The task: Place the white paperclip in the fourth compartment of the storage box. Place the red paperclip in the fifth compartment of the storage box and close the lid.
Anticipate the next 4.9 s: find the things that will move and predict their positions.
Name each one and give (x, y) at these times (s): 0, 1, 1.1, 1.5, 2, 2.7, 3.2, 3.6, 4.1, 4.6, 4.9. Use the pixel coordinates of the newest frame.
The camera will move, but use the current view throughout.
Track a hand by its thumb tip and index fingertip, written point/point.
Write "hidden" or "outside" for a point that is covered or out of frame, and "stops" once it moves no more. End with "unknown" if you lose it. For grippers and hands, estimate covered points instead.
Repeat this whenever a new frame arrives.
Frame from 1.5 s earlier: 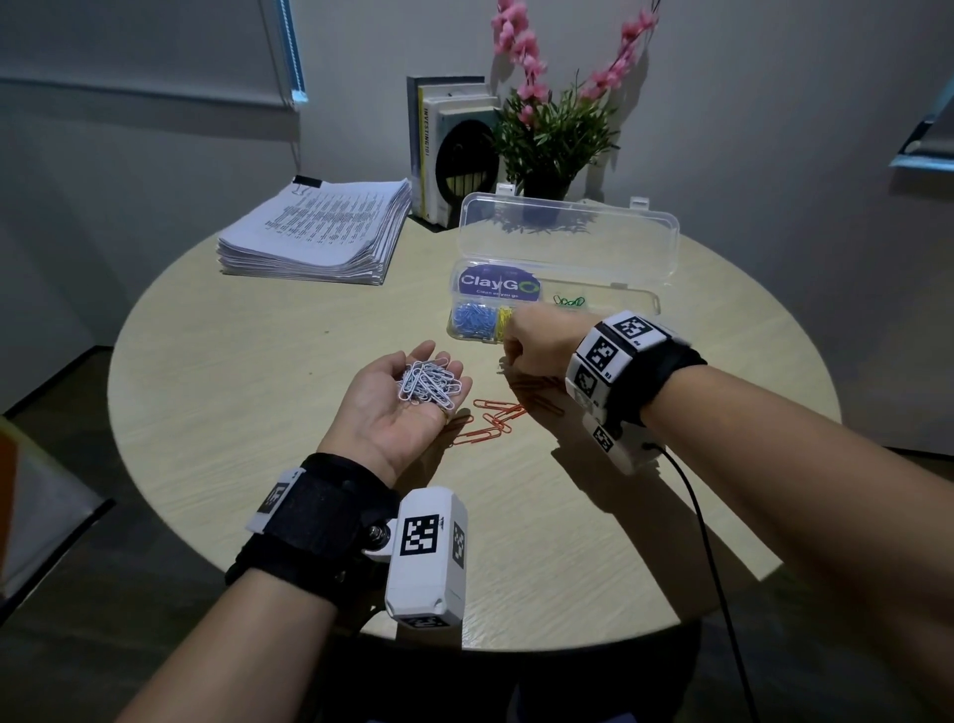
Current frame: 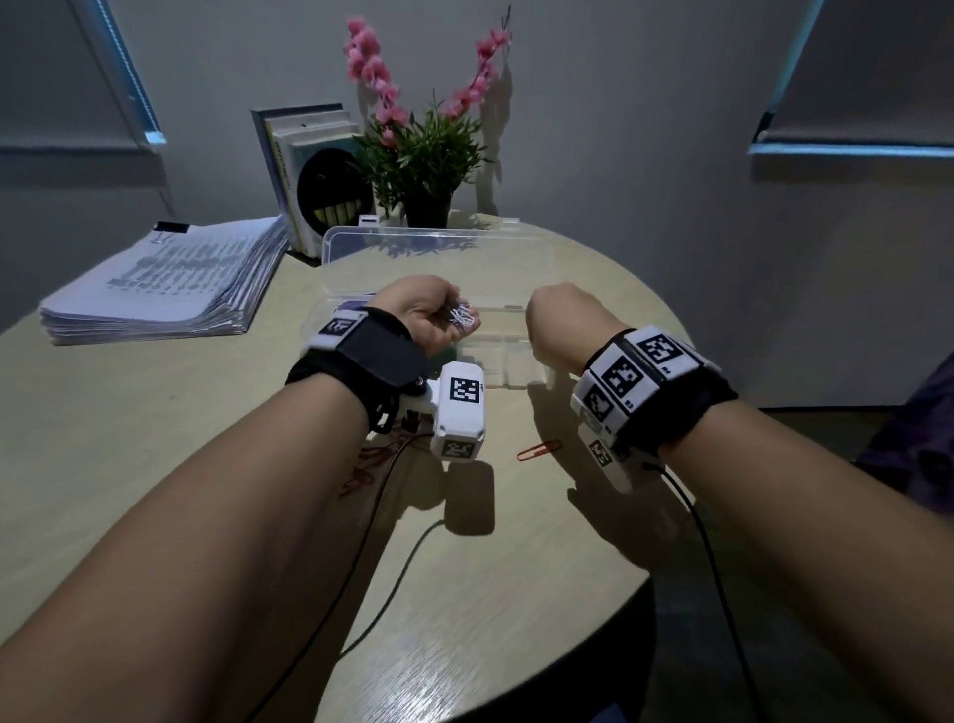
bunch of white paperclips: (461, 316) (479, 364) stops
small bunch of red paperclips: (377, 451) (377, 451) (377, 451) (377, 451) (366, 465) (377, 457) (383, 455) (386, 454) (375, 439) (481, 314) (525, 330)
small bunch of red paperclips: (426, 412) (426, 412) (426, 412) (429, 409) (400, 434) (409, 431) (420, 434) (421, 438) (450, 437) (528, 311) (537, 327)
left hand: (451, 303)/(466, 302) (374, 407)/(374, 413) (349, 458)/(337, 457) (296, 509)/(293, 487) (367, 500)/(352, 424) (368, 459)/(356, 449) (369, 462)/(355, 456) (368, 451)/(364, 447) (370, 448)/(360, 444) (479, 324)/(476, 331) (529, 321)/(513, 323)
right hand: (553, 320)/(542, 337) (531, 452)/(536, 438) (518, 448)/(526, 436) (464, 419)/(450, 409) (399, 460)/(382, 402) (412, 437)/(423, 423) (432, 437)/(434, 409) (436, 442)/(432, 419) (472, 446)/(465, 431) (553, 313)/(546, 314) (547, 321)/(550, 314)

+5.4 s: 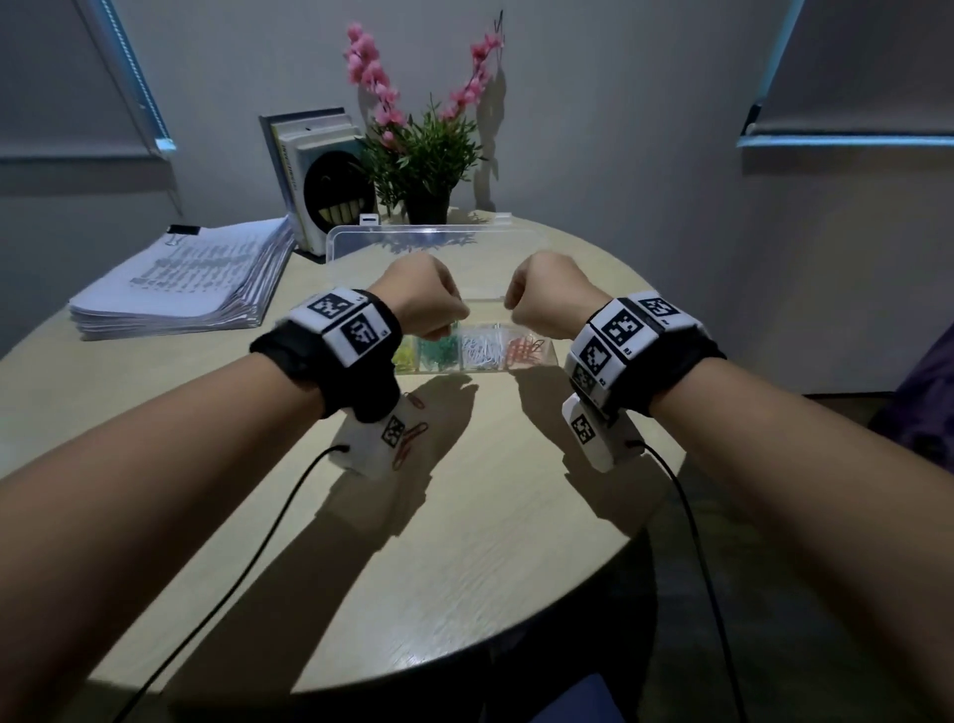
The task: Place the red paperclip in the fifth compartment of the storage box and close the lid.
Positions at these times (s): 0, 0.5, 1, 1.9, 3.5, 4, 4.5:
bunch of white paperclips: (483, 350) (483, 350) (483, 350) (483, 350) (483, 350) (464, 298) (454, 354)
clear plastic storage box: (443, 306) (443, 306) (443, 306) (443, 306) (443, 306) (417, 262) (404, 319)
red paperclip: (402, 455) (405, 448) (425, 438) (450, 384) hidden hidden hidden
red paperclip: (416, 401) (417, 428) (441, 416) (517, 305) hidden hidden hidden
left hand: (466, 307)/(461, 314) (402, 456)/(395, 439) (416, 436)/(408, 431) (437, 384)/(429, 399) (306, 311)/(304, 321) (296, 267)/(307, 261) (271, 335)/(287, 321)
right hand: (526, 302)/(511, 308) (424, 400)/(410, 409) (447, 414)/(450, 404) (535, 299)/(523, 306) (523, 298)/(532, 304) (551, 262)/(544, 260) (531, 311)/(525, 316)

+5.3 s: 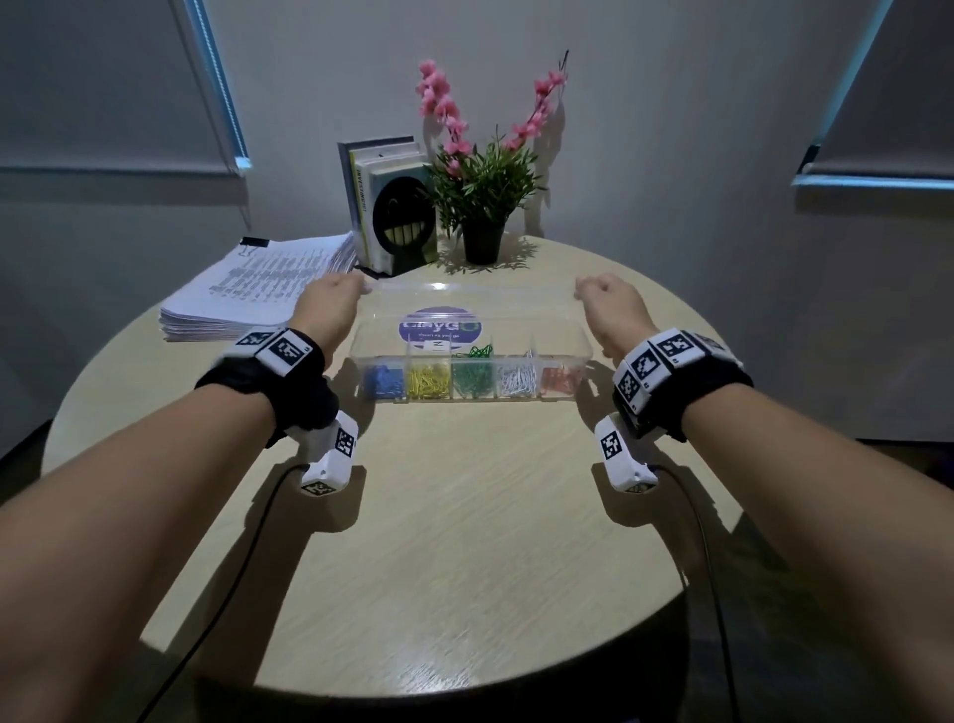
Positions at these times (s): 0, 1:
left hand: (359, 272)/(375, 291) (392, 361)/(395, 340)
right hand: (584, 275)/(577, 299) (557, 372)/(557, 362)

